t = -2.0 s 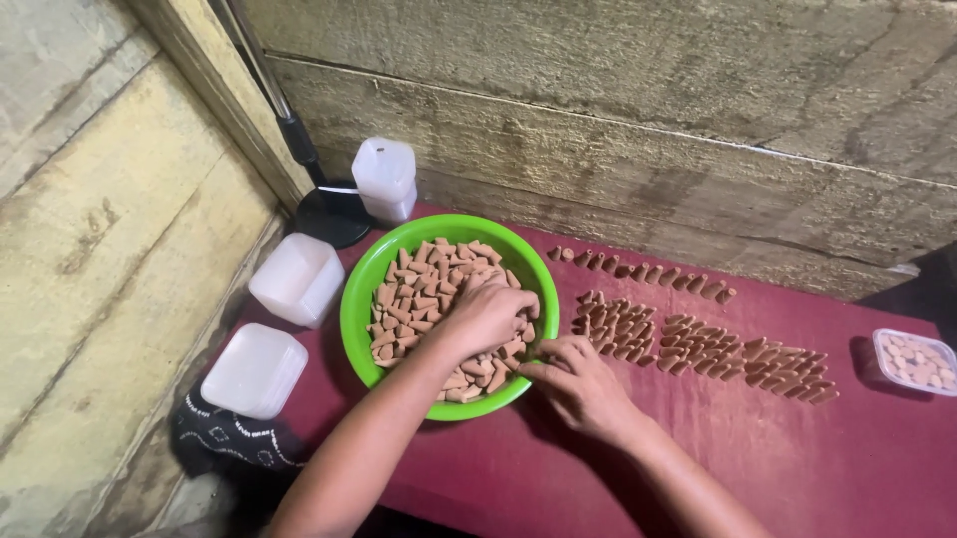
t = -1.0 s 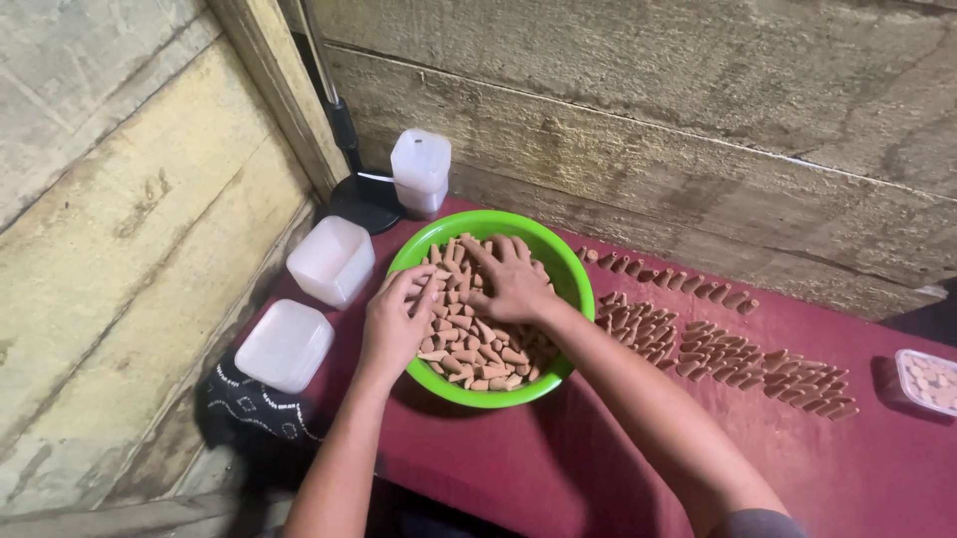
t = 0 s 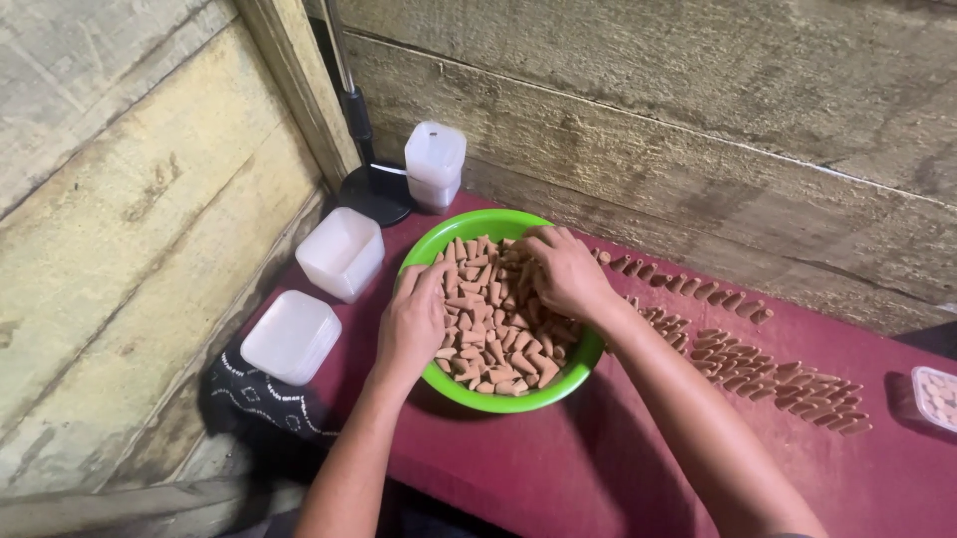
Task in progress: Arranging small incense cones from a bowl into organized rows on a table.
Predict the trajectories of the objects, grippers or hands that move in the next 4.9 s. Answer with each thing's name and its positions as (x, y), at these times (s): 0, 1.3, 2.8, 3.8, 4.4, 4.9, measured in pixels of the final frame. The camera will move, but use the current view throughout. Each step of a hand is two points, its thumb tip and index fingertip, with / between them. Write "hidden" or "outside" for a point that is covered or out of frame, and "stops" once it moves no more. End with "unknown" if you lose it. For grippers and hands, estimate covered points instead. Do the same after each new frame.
right hand: (534, 267)/(524, 258) (493, 333)/(493, 315) (475, 312)/(475, 301) (493, 337)/(460, 301) (524, 321)/(527, 279) (510, 348)/(507, 330)

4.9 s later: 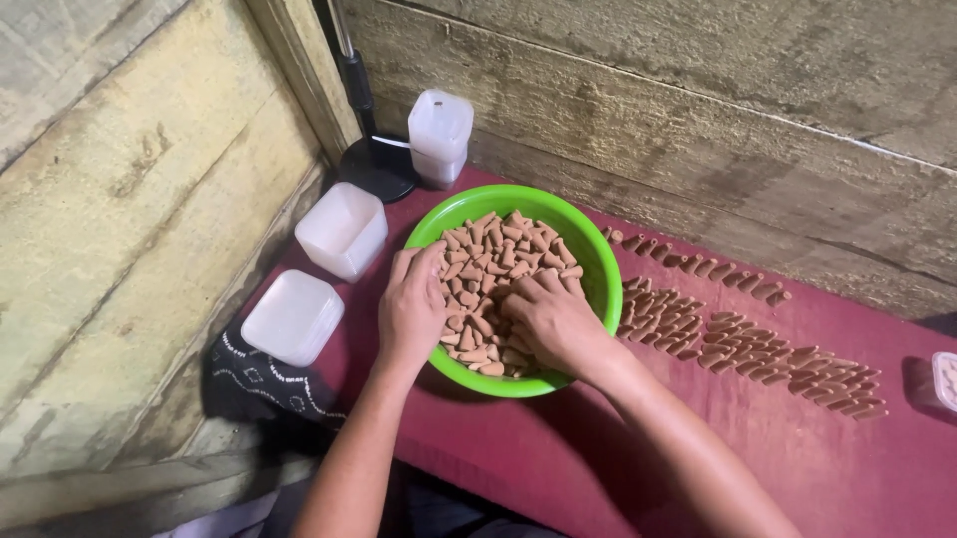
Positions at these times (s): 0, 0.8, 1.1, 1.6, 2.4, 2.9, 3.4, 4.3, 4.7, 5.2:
right hand: (518, 332)/(515, 314) (559, 274)/(542, 265) (564, 277)/(542, 257) (564, 282)/(565, 270) (455, 347)/(435, 308) (561, 304)/(563, 293) (552, 321)/(551, 304) (480, 293)/(484, 262) (531, 353)/(516, 329) (508, 231)/(503, 219)

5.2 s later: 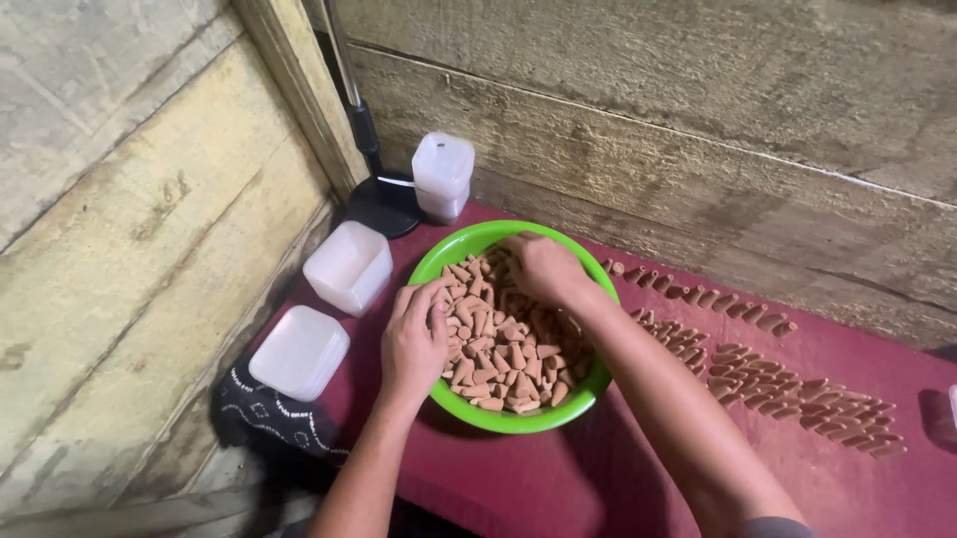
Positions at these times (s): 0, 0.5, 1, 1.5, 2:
small brown incense cone: hidden hidden hidden (520, 321) (557, 322)
small brown incense cone: hidden hidden (513, 265) (581, 317) (574, 321)
left hand: (440, 307)/(447, 282) (440, 308)/(431, 265) (448, 306)/(447, 280) (517, 329)/(508, 280) (558, 330)/(549, 286)
right hand: (510, 262)/(504, 251) (478, 253)/(484, 255) (521, 268)/(508, 240) (586, 322)/(574, 299) (575, 327)/(582, 321)

